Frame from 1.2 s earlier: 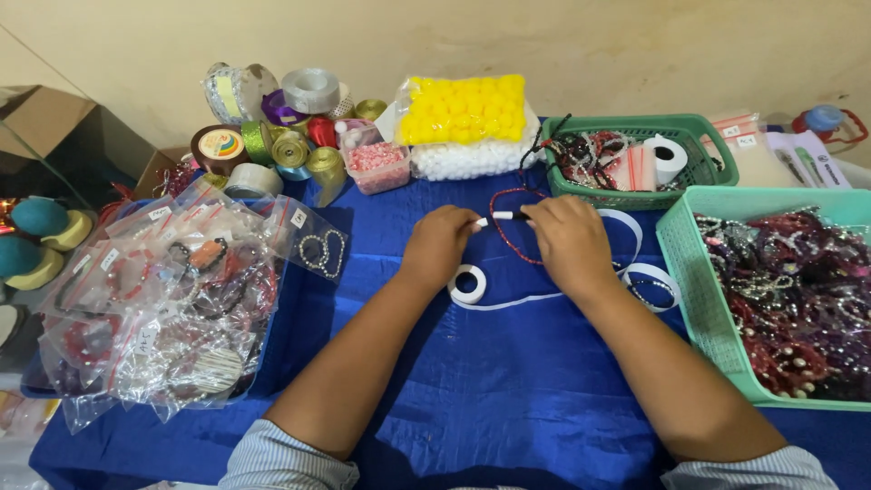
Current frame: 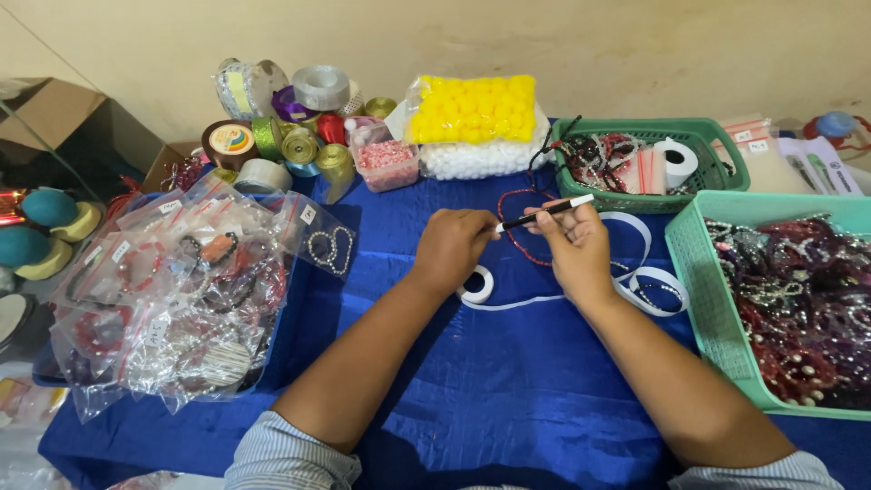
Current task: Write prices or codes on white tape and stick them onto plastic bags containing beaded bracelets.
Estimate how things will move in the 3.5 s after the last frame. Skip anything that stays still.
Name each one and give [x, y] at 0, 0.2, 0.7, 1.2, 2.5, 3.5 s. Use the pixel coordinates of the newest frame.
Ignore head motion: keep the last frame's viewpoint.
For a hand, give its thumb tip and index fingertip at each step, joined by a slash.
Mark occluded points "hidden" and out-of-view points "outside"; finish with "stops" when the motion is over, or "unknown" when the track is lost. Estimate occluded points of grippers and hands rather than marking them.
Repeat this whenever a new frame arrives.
black marker with white cap: [543, 212] [537, 212] [462, 192] [442, 188] [457, 201] hidden
white tape roll with long loose strip: [476, 284] [476, 284] [476, 284] [476, 284] [520, 291] [408, 204]
left hand: [499, 233]/[493, 227] [493, 229]/[486, 223] [432, 203]/[426, 197] [427, 193]/[429, 191] [481, 304]/[491, 293] [384, 224]/[386, 216]
right hand: [543, 214]/[545, 207] [536, 213]/[539, 205] [494, 212]/[491, 194] [465, 193]/[461, 194] [607, 291]/[600, 288] [442, 219]/[438, 217]

